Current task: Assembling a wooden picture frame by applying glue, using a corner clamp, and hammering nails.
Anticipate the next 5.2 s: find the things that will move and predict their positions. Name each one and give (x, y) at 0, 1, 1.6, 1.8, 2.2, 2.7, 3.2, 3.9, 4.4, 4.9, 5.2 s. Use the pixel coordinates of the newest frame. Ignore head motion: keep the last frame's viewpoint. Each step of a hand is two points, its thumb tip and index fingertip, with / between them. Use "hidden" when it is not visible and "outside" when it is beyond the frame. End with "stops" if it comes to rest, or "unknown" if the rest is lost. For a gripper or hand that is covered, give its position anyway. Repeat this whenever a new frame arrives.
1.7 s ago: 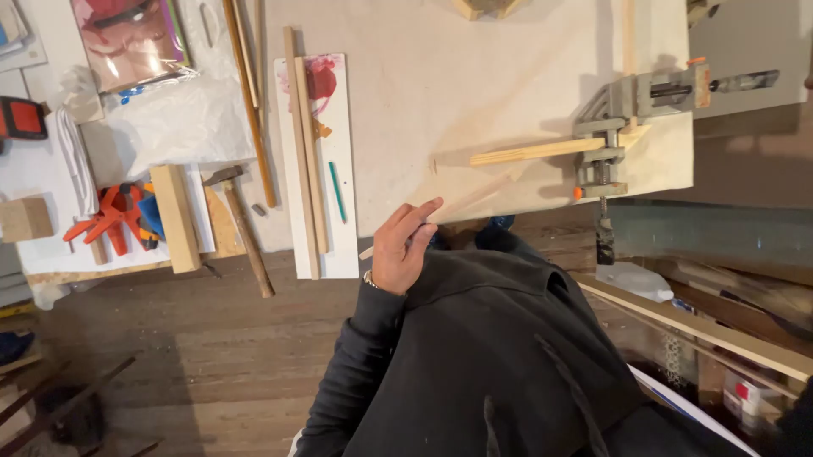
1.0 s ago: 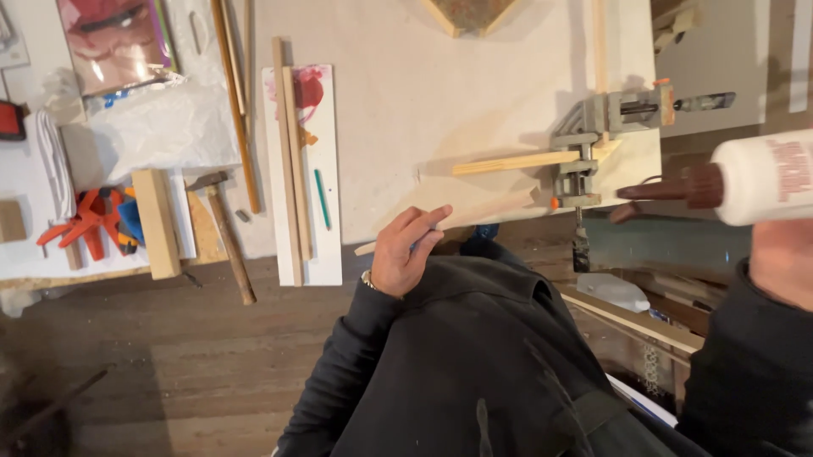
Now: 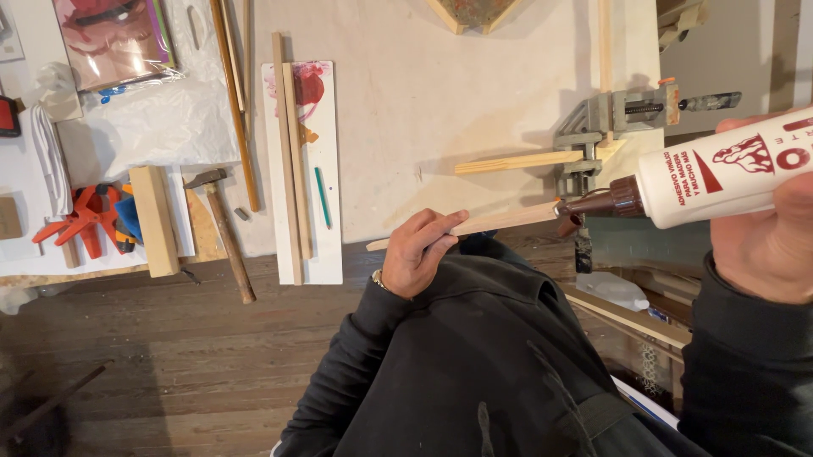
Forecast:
thin wooden frame strip: (465, 227) (438, 223) (436, 183) (459, 149) (497, 137) (506, 132) (504, 140) stops
white glue bottle: (711, 176) (592, 20) outside stops
left hand: (454, 238)/(462, 212) (428, 233)/(431, 207) (443, 185)/(451, 168) (466, 154)/(481, 139) (498, 137)/(511, 126) (511, 134)/(522, 125) (509, 138)/(518, 131) (508, 140)/(514, 134) (510, 137)/(514, 133) (449, 181)/(437, 145) (454, 178)/(453, 149)
right hand: (791, 194)/(762, 156) (614, 5)/(575, 15) (640, 62)/(577, 78) (662, 179)/(629, 188) (628, 248)/(610, 252) (601, 247)/(590, 251) (578, 247)/(570, 248) (564, 242)/(571, 238) (572, 220)/(588, 211) (570, 237)/(584, 227) (566, 237)/(581, 225)

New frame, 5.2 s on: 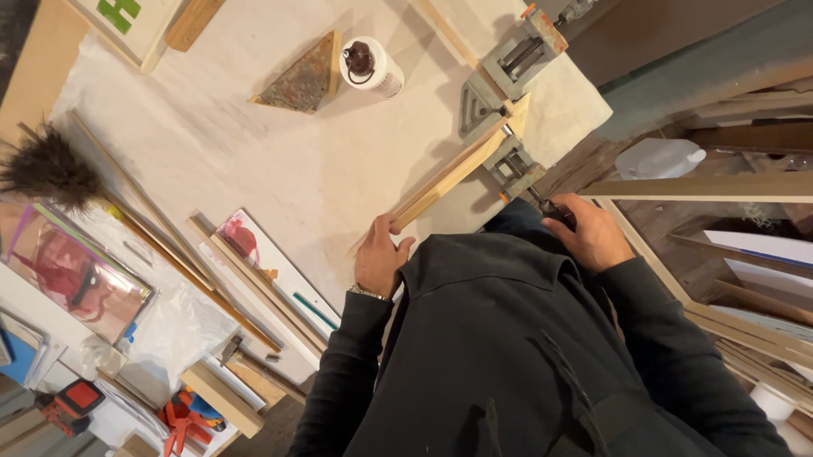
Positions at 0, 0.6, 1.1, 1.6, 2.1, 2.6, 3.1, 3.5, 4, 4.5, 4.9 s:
thin wooden frame strip: (428, 182) (429, 185) (432, 184) (429, 174) (441, 169) (440, 170) (438, 172) (436, 173) stops
thick mitered pine piece: (465, 166) (470, 163) (499, 142) (493, 127) stops
left hand: (413, 240)/(394, 220) (418, 232)/(400, 210) (448, 211)/(436, 184) (451, 153)/(448, 152) (461, 152)/(457, 155) (463, 151)/(457, 153) (463, 149)/(456, 153) (463, 147)/(456, 150) (460, 148)/(467, 102) (456, 149)/(466, 116) (456, 149)/(465, 117)
right hand: (547, 224)/(555, 202) (546, 225)/(556, 202) (546, 224)/(557, 201) (547, 221)/(557, 201) (545, 208)/(558, 183) (519, 161)/(528, 129) (519, 160)/(525, 132) (515, 160)/(522, 133) (516, 160)/(521, 133) (540, 221)/(555, 184) (524, 211)/(546, 211)

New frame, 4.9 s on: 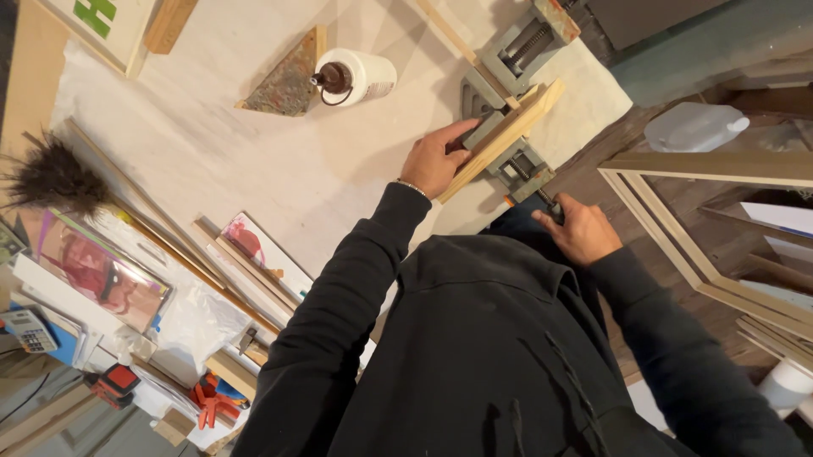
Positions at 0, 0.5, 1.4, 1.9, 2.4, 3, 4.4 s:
thin wooden frame strip: (440, 178) (439, 176) (439, 165) (436, 166) (433, 173) (503, 118) hidden
gray metal corner clamp: (504, 99) (502, 98) (504, 86) (501, 83) (508, 88) (628, 24) (604, 27)
thick mitered pine piece: (502, 141) (502, 141) (502, 141) (502, 141) (492, 142) (649, 82) (641, 143)
thin wooden frame strip: (448, 32) (448, 32) (448, 32) (448, 32) (454, 20) outside outside
left hand: (466, 154)/(476, 120) (464, 154)/(471, 120) (465, 144)/(467, 115) (463, 148)/(465, 120) (468, 146)/(471, 118) (542, 118)/(517, 24) (616, 80)/outside
right hand: (537, 216)/(560, 215) (533, 205)/(555, 203) (531, 197)/(543, 194) (528, 200)/(551, 201) (517, 166)/(525, 174) (611, 156)/(649, 138) (607, 200)/(710, 175)

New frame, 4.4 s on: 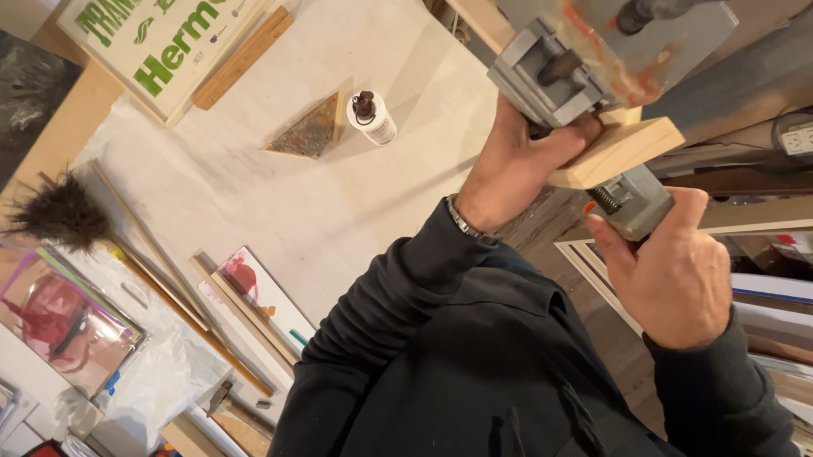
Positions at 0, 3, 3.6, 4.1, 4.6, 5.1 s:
gray metal corner clamp: (578, 102) (317, 166) (360, 148) (371, 150) (376, 153) (375, 146)
thick mitered pine piece: (614, 152) (417, 123) (466, 99) (468, 86) (482, 94) (481, 95)
left hand: (592, 126)/(566, 75) (337, 136)/(189, 169) (391, 139)/(202, 181) (399, 147)/(293, 137) (404, 150)/(280, 135) (413, 151)/(297, 142)
right hand: (594, 226)/(671, 203) (509, 201)/(511, 144) (423, 89)/(405, 81) (429, 94)/(402, 67) (428, 98)/(407, 69) (436, 94)/(411, 67)

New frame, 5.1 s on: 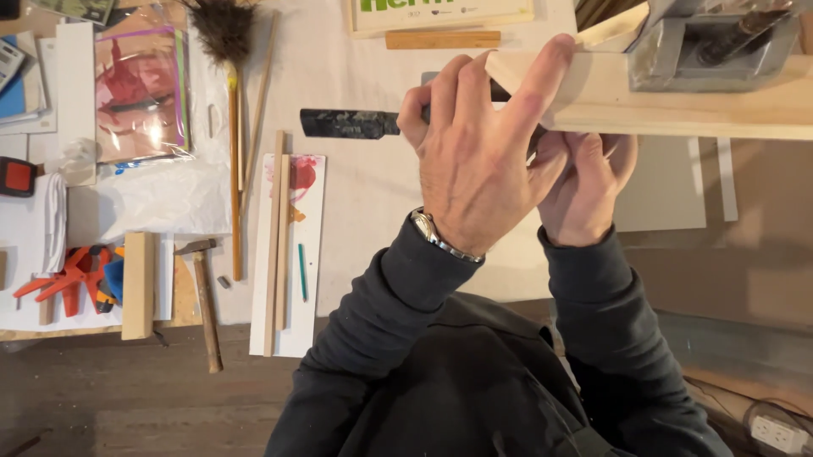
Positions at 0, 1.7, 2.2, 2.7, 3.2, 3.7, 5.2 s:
thin wooden frame strip: hidden (740, 175) (644, 196) (573, 210) (456, 263) (442, 266) (452, 256)
gray metal corner clamp: (540, 114) (565, 118) (560, 181) (557, 218) (555, 242) (536, 246) (535, 229)
thick mitered pine piece: (686, 105) (651, 106) (636, 147) (667, 204) (518, 271) (502, 273) (503, 268)
thin wooden frame strip: hidden (501, 184) (522, 183) (539, 183) (552, 183) (528, 190) (523, 187)
left hand: (569, 133)/(565, 46) (504, 205)/(494, 184) (449, 131)/(438, 109) (560, 225)/(560, 130) (446, 271)/(448, 260) (444, 264)/(443, 259) (485, 253)/(471, 255)
right hand: (596, 117)/(586, 93) (566, 150)/(583, 127) unknown

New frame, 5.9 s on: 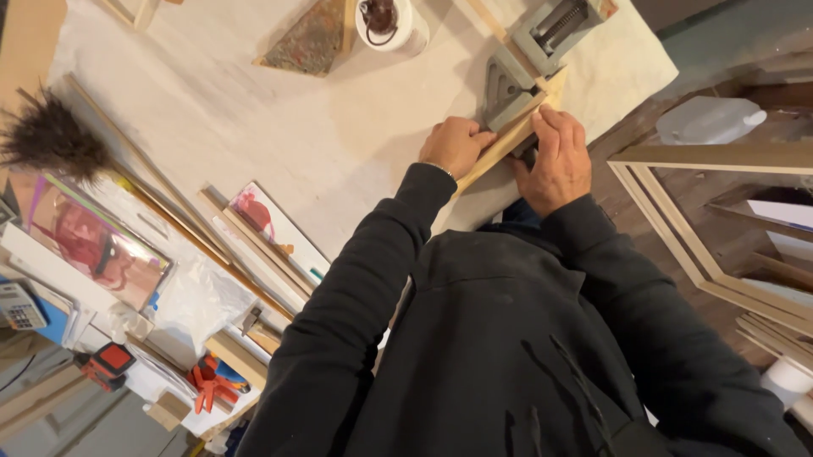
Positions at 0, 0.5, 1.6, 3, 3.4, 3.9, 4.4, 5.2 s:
thin wooden frame strip: (465, 155) (463, 161) (466, 155) (452, 179) stops
gray metal corner clamp: (527, 76) (527, 76) (529, 77) (503, 103) stops
small gray strip of nails: (297, 332) (297, 332) (297, 332) (297, 332) (287, 326) (338, 284) (430, 208) (440, 218)
left hand: (493, 139)/(478, 151) (491, 138)/(474, 151) (490, 134)/(476, 147) (319, 323)/(316, 325) (292, 329)/(281, 325) (390, 271)/(381, 251) (419, 224)/(410, 214) (433, 228)/(424, 223)
right hand: (512, 162)/(535, 117) (520, 176)/(545, 126) (551, 195)/(565, 189) (596, 95)/(601, 89) (545, 153)/(550, 149) (428, 224)/(422, 227) (441, 196)/(432, 198) (447, 217)/(444, 219)

